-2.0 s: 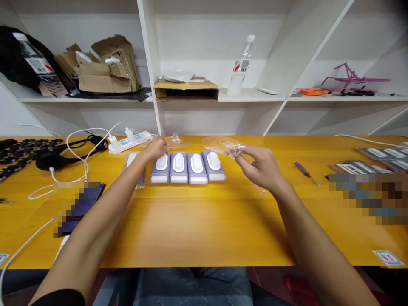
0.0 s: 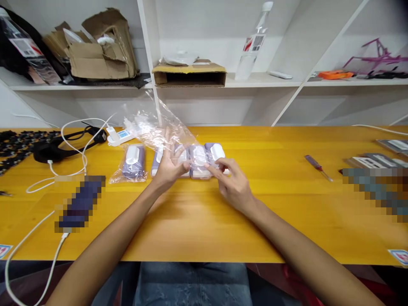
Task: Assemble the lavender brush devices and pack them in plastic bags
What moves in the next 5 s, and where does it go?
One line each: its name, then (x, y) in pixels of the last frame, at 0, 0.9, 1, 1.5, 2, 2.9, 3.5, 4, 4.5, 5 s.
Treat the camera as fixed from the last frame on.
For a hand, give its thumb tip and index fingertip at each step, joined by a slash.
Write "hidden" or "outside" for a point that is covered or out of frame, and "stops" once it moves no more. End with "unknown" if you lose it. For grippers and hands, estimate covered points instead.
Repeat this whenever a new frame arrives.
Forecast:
clear plastic bag: (164, 133) (191, 198) (189, 202) (170, 181) (175, 187) (169, 171) (176, 170) (220, 150) (229, 159) (229, 162)
left hand: (189, 159)/(180, 132) (186, 197)/(188, 195) (182, 196)/(181, 194) (204, 183)/(202, 178) (199, 191)/(215, 189) (200, 188)/(202, 191) (219, 212)/(219, 218) (232, 231)/(220, 210) (227, 215)/(220, 213) (222, 216)/(216, 223)
right hand: (222, 173)/(204, 166) (225, 162)/(228, 152) (222, 169)/(222, 164) (208, 186)/(210, 184) (217, 186)/(215, 184) (209, 205)/(201, 209) (190, 205)/(185, 201) (217, 168)/(218, 144) (231, 162)/(229, 141) (229, 161)/(234, 138)

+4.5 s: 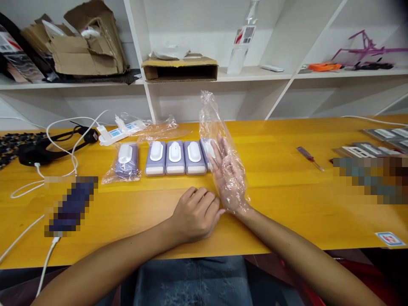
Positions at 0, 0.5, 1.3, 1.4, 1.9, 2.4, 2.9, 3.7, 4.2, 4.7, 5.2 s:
clear plastic bag: (222, 153) (222, 156) (240, 184) (242, 185) (244, 189) (238, 189) (238, 191) (240, 189) (242, 188) (241, 189) (228, 182)
left hand: (222, 209)/(216, 208) (217, 211)/(212, 218) (236, 241)/(224, 243) (236, 243)/(225, 244) (240, 249)/(227, 245) (177, 157)/(177, 151) (179, 157)/(182, 165) (180, 155)/(179, 156) (180, 156)/(179, 157) (180, 156)/(183, 163) (174, 151)/(172, 163)
right hand: (224, 156)/(221, 135) (221, 155)/(226, 132) (216, 148)/(220, 132) unknown

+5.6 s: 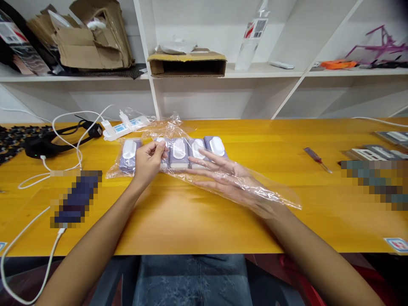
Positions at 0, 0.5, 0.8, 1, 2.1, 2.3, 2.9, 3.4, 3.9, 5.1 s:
clear plastic bag: (217, 173) (208, 168) (207, 165) (206, 166) (203, 165) (203, 165) (198, 159) (188, 150) (182, 147) (178, 174)
left hand: (169, 140)/(167, 153) (163, 137)/(161, 151) (161, 135)/(163, 145) (161, 135)/(162, 146) (156, 133)/(158, 147) (157, 133)/(158, 147) (145, 129)/(148, 141) (136, 125)/(140, 137) (130, 125)/(139, 132) (184, 192)/(195, 146)
right hand: (216, 175)/(200, 148) (213, 157)/(203, 151) (214, 173)/(201, 151) (213, 179)/(197, 158) (218, 187)/(209, 144) (218, 187)/(209, 144) (226, 182)/(214, 143) (238, 170)/(223, 137) (233, 160)/(231, 151) (215, 185)/(206, 198)

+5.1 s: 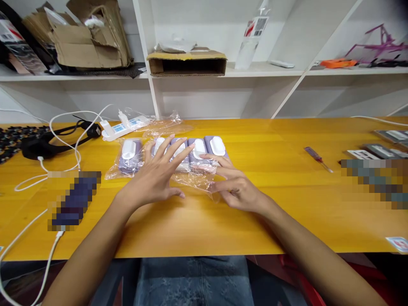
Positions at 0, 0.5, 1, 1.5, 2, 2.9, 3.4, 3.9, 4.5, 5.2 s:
clear plastic bag: (178, 174) (175, 179) (171, 178) (170, 178) (170, 179) (167, 178) (169, 179) (167, 183) (163, 188) (163, 188)
lavender brush device: (217, 150) (217, 150) (217, 150) (218, 150) (229, 154) (230, 178) (221, 176) (212, 182) (199, 185) (197, 186)
left hand: (185, 193)/(195, 145) (185, 206)/(203, 158) (180, 186)/(187, 148) (178, 185)/(185, 149) (180, 187)/(188, 151) (177, 187)/(183, 153) (186, 192)/(187, 158) (191, 197)/(192, 161) (195, 200)/(197, 170) (194, 203)/(199, 173)
right hand: (216, 186)/(207, 199) (209, 195)/(206, 210) (226, 169)/(219, 179) (212, 156)/(213, 147) (226, 167)/(240, 143) (242, 193)/(228, 166) (231, 191)/(222, 165) (223, 196)/(212, 171) (206, 203)/(195, 174) (197, 188)/(196, 178)

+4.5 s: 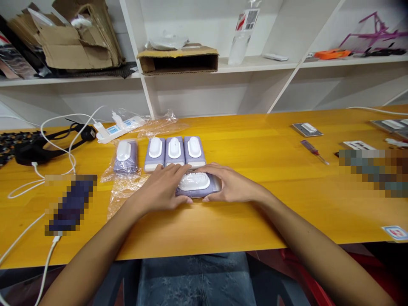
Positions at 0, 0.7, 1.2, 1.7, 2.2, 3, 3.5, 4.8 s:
clear plastic bag: (159, 189) (159, 188) (160, 188) (160, 189) (159, 190) (162, 190) (173, 185) (193, 181)
lavender brush device: (194, 184) (193, 185) (193, 185) (194, 186) (180, 188) (176, 188) (178, 185) (180, 187)
left hand: (191, 199)/(193, 169) (191, 202)/(195, 172) (191, 202)/(195, 170) (190, 203)/(194, 170) (190, 203)/(195, 172) (190, 201)/(195, 172) (196, 199)/(194, 162) (206, 201)/(200, 172)
right hand: (203, 202)/(190, 173) (193, 187)/(192, 177) (200, 173)/(190, 174) (219, 200)/(213, 183) (202, 203)/(200, 186) (199, 192)/(211, 192) (206, 178)/(211, 180) (229, 164)/(230, 168)

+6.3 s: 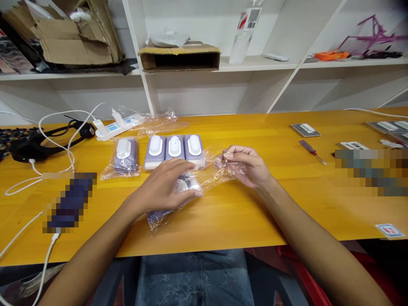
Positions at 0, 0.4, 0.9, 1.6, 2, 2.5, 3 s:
clear plastic bag: (190, 185) (192, 185) (186, 195) (190, 195) (214, 205) (208, 202) (203, 199)
lavender brush device: (174, 196) (184, 193) (172, 205) (187, 206) (216, 219) (210, 213) (204, 211)
left hand: (199, 193)/(198, 170) (194, 177)/(195, 174) (195, 181)/(194, 183) (190, 164)/(181, 171) (199, 167)/(197, 164) (190, 160)/(183, 164) (188, 162)/(177, 152)
right hand: (224, 157)/(228, 159) (227, 157)/(230, 162) (226, 161)/(229, 166) (208, 159)/(209, 158) (212, 158)/(214, 161) (215, 155)/(214, 160) (209, 160)/(212, 155)

